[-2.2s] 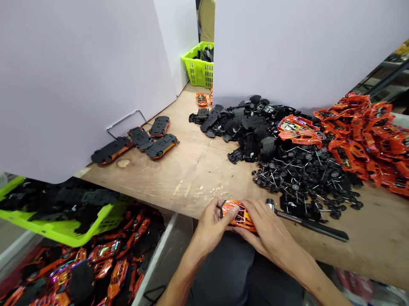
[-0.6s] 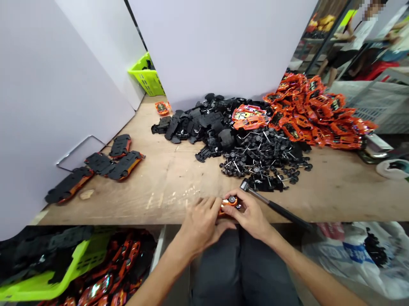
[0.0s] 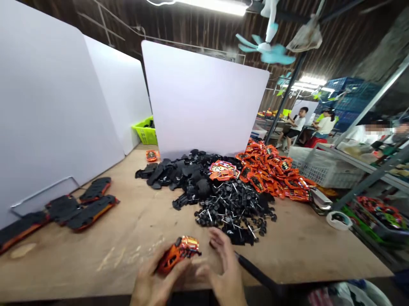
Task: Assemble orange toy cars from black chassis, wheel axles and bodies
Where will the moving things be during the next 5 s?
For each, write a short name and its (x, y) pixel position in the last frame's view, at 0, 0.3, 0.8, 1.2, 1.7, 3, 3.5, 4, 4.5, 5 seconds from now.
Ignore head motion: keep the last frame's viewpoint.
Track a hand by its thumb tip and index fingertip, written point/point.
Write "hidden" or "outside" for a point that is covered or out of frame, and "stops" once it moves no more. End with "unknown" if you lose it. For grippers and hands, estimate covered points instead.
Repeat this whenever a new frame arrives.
small hammer with black handle: (248, 266) (248, 266) (248, 266) (247, 267) (243, 266) (222, 252) stops
orange toy car: (179, 253) (184, 257) (189, 262) (193, 289) (186, 299) outside (194, 268) (194, 267) outside (70, 209)
left hand: (190, 256)/(186, 243) (186, 259)/(186, 251) (186, 262)/(191, 258) outside/(195, 283) (185, 299)/(198, 289) (190, 299)/(195, 290) (197, 279)/(199, 258) (201, 274)/(201, 258) outside (82, 205)/(74, 205)
right hand: (194, 267)/(206, 235) (200, 259)/(194, 251) (200, 260)/(196, 254) (211, 260)/(211, 251) (224, 269)/(210, 255) (215, 252)/(206, 240) (209, 272)/(206, 257) (213, 265)/(208, 258) (195, 270)/(195, 253) (206, 252)/(202, 246)

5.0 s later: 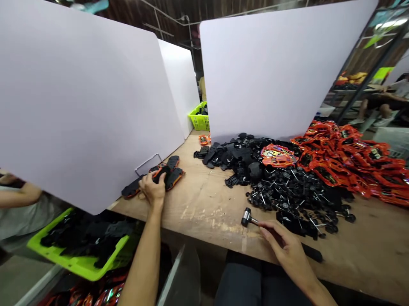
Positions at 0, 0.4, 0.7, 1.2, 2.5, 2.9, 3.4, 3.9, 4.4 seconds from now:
black car chassis: hidden hidden (247, 170) (226, 198) (222, 219) (224, 216) (217, 216) (212, 224) (211, 221)
orange car body: hidden hidden hidden hidden hidden hidden (245, 172) (212, 218) (211, 217)
left hand: (166, 173)/(161, 173) (217, 166)/(215, 163) (255, 178)/(246, 165) (229, 193)/(227, 194) (217, 213)/(212, 216) (219, 211)/(214, 213) (207, 204)/(208, 212) (212, 210)/(207, 213) (211, 209)/(207, 213)
right hand: (264, 230)/(258, 224) (247, 166)/(253, 164) (246, 159)/(252, 162) (267, 199)/(266, 189) (210, 237)/(213, 210) (251, 179)/(251, 165) (245, 184)/(243, 169) (217, 227)/(213, 214) (211, 231)/(213, 215)

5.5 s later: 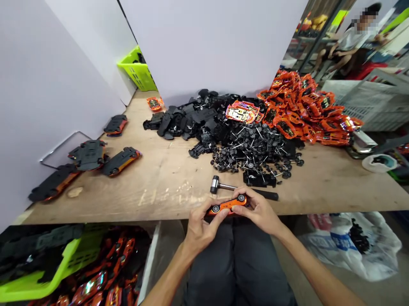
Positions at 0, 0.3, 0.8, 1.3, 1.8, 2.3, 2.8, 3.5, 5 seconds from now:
small hammer with black handle: (244, 190) (244, 190) (244, 190) (244, 190) (244, 190) (250, 192) (249, 202) (254, 199) (243, 192)
black car chassis: (228, 201) (237, 201) (226, 204) (226, 206) (230, 209) (208, 231) (206, 228) (205, 225) (166, 184)
orange car body: (228, 207) (237, 206) (227, 208) (225, 211) (230, 214) (199, 243) (197, 241) (196, 237) (164, 180)
left hand: (226, 211)/(226, 204) (233, 215)/(232, 204) (235, 212)/(227, 202) (226, 208)/(222, 209) (235, 231)/(233, 207) (210, 235)/(219, 230) (205, 229)/(216, 220) (207, 224)/(213, 219) (175, 183)/(173, 179)
right hand: (233, 207)/(233, 199) (232, 205)/(232, 199) (239, 217)/(244, 193) (237, 211)/(230, 203) (231, 213)/(226, 207) (235, 192)/(233, 191) (239, 207)/(217, 203) (244, 202)/(225, 196) (234, 203)/(232, 187)

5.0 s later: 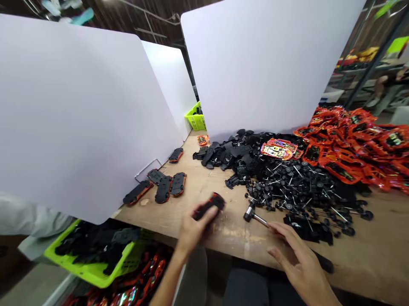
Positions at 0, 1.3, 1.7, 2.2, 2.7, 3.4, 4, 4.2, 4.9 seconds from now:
black car chassis: hidden (215, 193) (236, 227) (226, 232) (222, 226) (215, 229) (210, 233) stops
orange car body: hidden hidden hidden hidden (271, 147) (234, 175) (221, 203) (210, 230) (208, 228)
metal axle with black wheels: hidden (276, 199) (248, 230) (241, 229) (235, 228) (228, 229) (222, 234) hidden hidden
metal axle with black wheels: hidden hidden (260, 192) (233, 210) (213, 224) (206, 228) (200, 233) hidden hidden
left hand: (215, 209)/(213, 204) (218, 192)/(215, 193) (228, 217)/(228, 218) (225, 228)/(222, 217) (218, 220)/(210, 212) (212, 222)/(208, 221) (197, 217)/(208, 223) (193, 214)/(210, 222) (206, 224)/(209, 223)
right hand: (272, 246)/(270, 226) (274, 195)/(275, 200) (258, 191)/(261, 195) (225, 249)/(223, 237) (271, 152)/(269, 137) (228, 179)/(236, 161) (221, 219)/(219, 204) (216, 241)/(209, 225) (216, 240)/(209, 226)

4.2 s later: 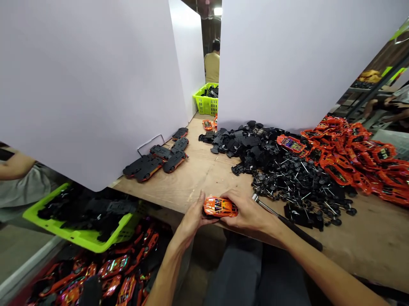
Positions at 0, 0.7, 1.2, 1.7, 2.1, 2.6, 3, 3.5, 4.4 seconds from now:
black car chassis: (219, 214) (218, 212) (218, 212) (249, 213) (266, 218) (272, 219) (265, 216) (264, 218) (254, 246)
orange car body: (220, 207) (218, 206) (218, 206) (249, 220) (266, 222) (271, 223) (264, 220) (264, 222) (244, 258)
left hand: (206, 191)/(218, 200) (218, 201)/(218, 201) (220, 200)/(216, 201) (243, 223)/(237, 212) (266, 225)/(266, 219) (271, 229)/(267, 223) (275, 229)/(267, 216) (264, 216)/(260, 219) (262, 256)/(265, 257)
right hand: (225, 217)/(220, 203) (224, 216)/(218, 204) (218, 218)/(219, 205) (257, 224)/(254, 206) (273, 226)/(270, 216) (270, 224)/(272, 214) (275, 234)/(285, 210) (272, 224)/(269, 217) (273, 209)/(271, 205)

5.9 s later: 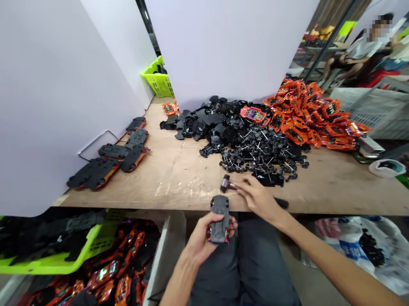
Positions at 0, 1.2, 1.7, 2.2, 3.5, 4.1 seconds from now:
black car chassis: (219, 219) (182, 182) hidden hidden hidden hidden
orange car body: (210, 229) (181, 179) hidden hidden hidden hidden
left hand: (223, 220)/(229, 220) (190, 182)/(185, 178) (148, 136)/(146, 130) unknown
right hand: (243, 188)/(232, 182) (244, 202)/(243, 187) unknown

